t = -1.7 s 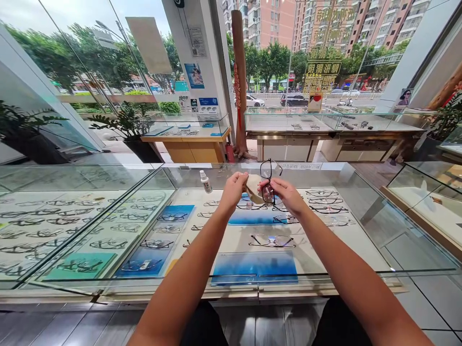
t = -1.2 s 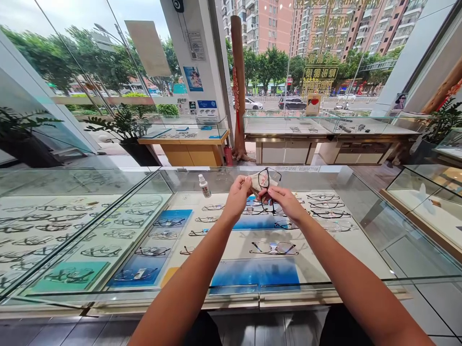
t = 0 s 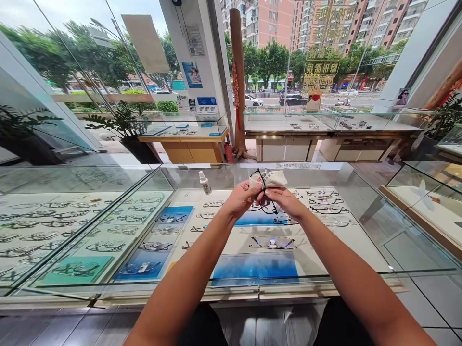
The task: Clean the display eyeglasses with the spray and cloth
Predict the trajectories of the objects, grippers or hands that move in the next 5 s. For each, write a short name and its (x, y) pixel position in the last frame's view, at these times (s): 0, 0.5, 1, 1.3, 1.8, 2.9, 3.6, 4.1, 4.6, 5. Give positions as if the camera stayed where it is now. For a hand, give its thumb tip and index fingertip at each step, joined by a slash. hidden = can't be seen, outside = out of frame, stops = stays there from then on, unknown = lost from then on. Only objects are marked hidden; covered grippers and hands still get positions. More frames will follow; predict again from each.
black-framed eyeglasses: (263, 190) (262, 191) (261, 192) (261, 192) (262, 194) (263, 191) (280, 173) (273, 178) stops
beige cleaning cloth: (270, 179) (269, 183) (268, 183) (267, 182) (266, 183) (267, 181) (257, 176) (269, 200) stops
left hand: (266, 184)/(258, 195) (265, 183)/(259, 189) (263, 180)/(258, 186) (262, 179)/(257, 185) (256, 174)/(256, 184) (266, 183)/(261, 184) (244, 165)/(255, 171) (268, 182)/(271, 195) (273, 192)/(274, 194) (278, 203)/(276, 192)
right hand: (264, 191)/(259, 202) (262, 196)/(257, 205) (262, 196)/(258, 205) (262, 197)/(259, 208) (261, 196)/(258, 207) (263, 192)/(259, 203) (281, 173)/(274, 180) (276, 177)/(268, 184) stops

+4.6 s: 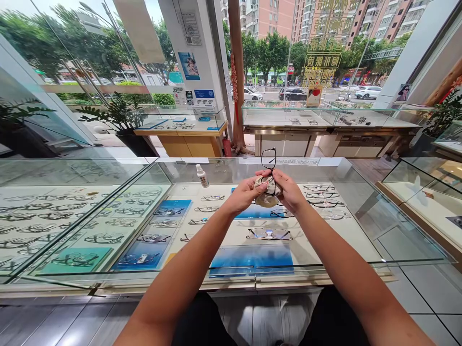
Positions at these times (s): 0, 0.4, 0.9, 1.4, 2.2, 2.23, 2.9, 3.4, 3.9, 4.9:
left hand: (269, 185)/(270, 187) (274, 195)/(272, 186) (271, 181)/(269, 181) (269, 180)/(266, 181) (266, 177)/(267, 185) (266, 177)/(268, 185) (270, 185)/(273, 189) (271, 179)/(266, 188) (270, 182)/(270, 189) (275, 186)/(269, 185)
right hand: (271, 171)/(264, 178) (271, 171)/(265, 177) (269, 172)/(261, 180) (265, 175)/(254, 178) (267, 174)/(258, 175) (268, 174)/(258, 175) (275, 169)/(265, 174) (268, 172)/(254, 178) (271, 171)/(261, 175) (270, 170)/(257, 173)

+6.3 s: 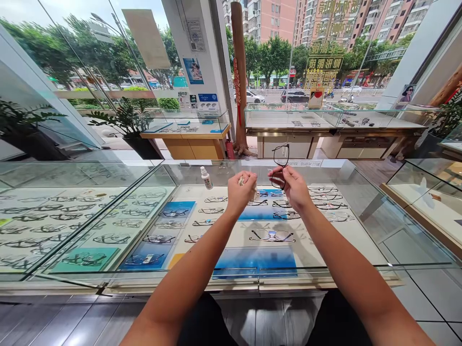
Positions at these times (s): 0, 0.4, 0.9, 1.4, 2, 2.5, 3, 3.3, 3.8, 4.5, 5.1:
black-framed eyeglasses: (280, 166) (272, 181) (275, 182) (285, 118) (270, 112) (271, 112) (270, 111) (270, 114) (271, 114) (271, 118) (272, 113)
beige cleaning cloth: (243, 181) (250, 183) (251, 187) (235, 133) (225, 132) (224, 138) (221, 134) (223, 137) (223, 135) (224, 134) (231, 135)
left hand: (258, 173)/(244, 186) (271, 186)/(258, 163) (272, 187)/(262, 169) (274, 133)/(241, 101) (266, 127)/(231, 103) (260, 129)/(233, 106) (261, 125)/(234, 108) (258, 123)/(235, 107) (256, 126)/(236, 111) (261, 127)/(233, 115) (262, 128)/(237, 105)
right hand: (282, 166)/(275, 173) (275, 180)/(274, 192) (276, 180)/(275, 191) (331, 120)/(308, 88) (290, 130)/(302, 98) (293, 129)/(308, 97) (294, 126)/(306, 100) (297, 127)/(306, 101) (296, 130)/(304, 103) (297, 132)/(299, 110) (297, 130)/(303, 101)

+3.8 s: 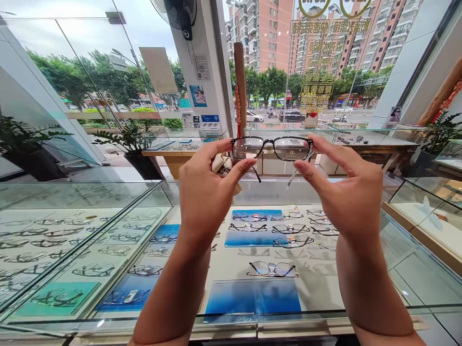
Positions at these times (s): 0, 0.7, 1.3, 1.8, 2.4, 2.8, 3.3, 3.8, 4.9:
black-framed eyeglasses: (271, 147) (270, 149) (272, 145) (271, 144) (275, 146) (275, 147) (281, 152) stops
beige cleaning cloth: (223, 166) (224, 167) (231, 166) (232, 168) (230, 169) (230, 169) (232, 169) (233, 168) (237, 167)
left hand: (256, 157)/(237, 142) (261, 159)/(234, 147) (262, 159)/(237, 137) (263, 155)/(229, 129) (262, 158)/(228, 130) (263, 159)/(230, 131) (270, 163)/(239, 133) (268, 164)/(238, 134) (274, 164)/(240, 130)
right hand: (296, 163)/(303, 138) (297, 164)/(298, 141) (297, 162)/(302, 135) (299, 161)/(302, 133) (321, 149)/(313, 134) (321, 145)/(316, 132) (348, 134)/(310, 127) (336, 137)/(306, 137) (327, 137)/(302, 138)

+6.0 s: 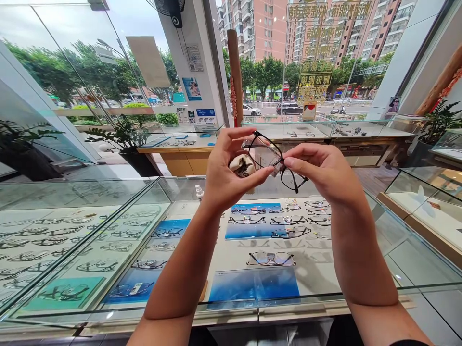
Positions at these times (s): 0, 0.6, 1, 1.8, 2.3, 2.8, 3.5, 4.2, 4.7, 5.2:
black-framed eyeglasses: (278, 161) (273, 146) (263, 147) (254, 217) (251, 234) stops
beige cleaning cloth: (241, 166) (253, 178) (241, 168) (241, 215) (247, 224) (245, 215) (246, 212) (245, 206) (248, 209) (248, 209)
dark thin-framed eyeglasses: (247, 221) (247, 221) (247, 221) (247, 221) (247, 221) (247, 221) (247, 221) (261, 196) (262, 198) (264, 198)
left hand: (280, 173)/(255, 132) (286, 156)/(277, 164) (266, 153)/(259, 158) (245, 222)/(246, 223) (245, 234)/(248, 235) (247, 222)/(247, 222) (248, 219)/(247, 221) (260, 197)/(255, 199) (266, 200)/(262, 201) (265, 201)/(262, 203)
right hand: (280, 161)/(281, 163) (275, 152)/(273, 153) (271, 160)/(267, 161) (294, 151)/(337, 177) (284, 154)/(327, 179) unknown

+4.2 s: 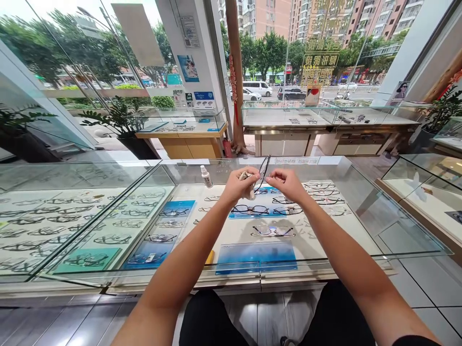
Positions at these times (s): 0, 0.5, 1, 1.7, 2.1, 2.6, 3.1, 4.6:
dark thin-framed eyeglasses: (263, 174) (264, 178) (265, 178) (261, 177) (260, 178) (266, 178) (252, 170) (268, 169)
left hand: (262, 176)/(257, 179) (267, 179)/(263, 181) (266, 180)/(263, 183) (259, 177)/(258, 181) (260, 179)/(259, 182) (264, 180)/(262, 184) (254, 170)/(252, 175) unknown
right hand: (263, 179)/(272, 184) (265, 180)/(270, 182) (264, 181)/(270, 181) (280, 170)/(280, 172) (278, 169)/(284, 163) (271, 176)/(282, 162) (279, 182)/(275, 169) (265, 181)/(259, 176)

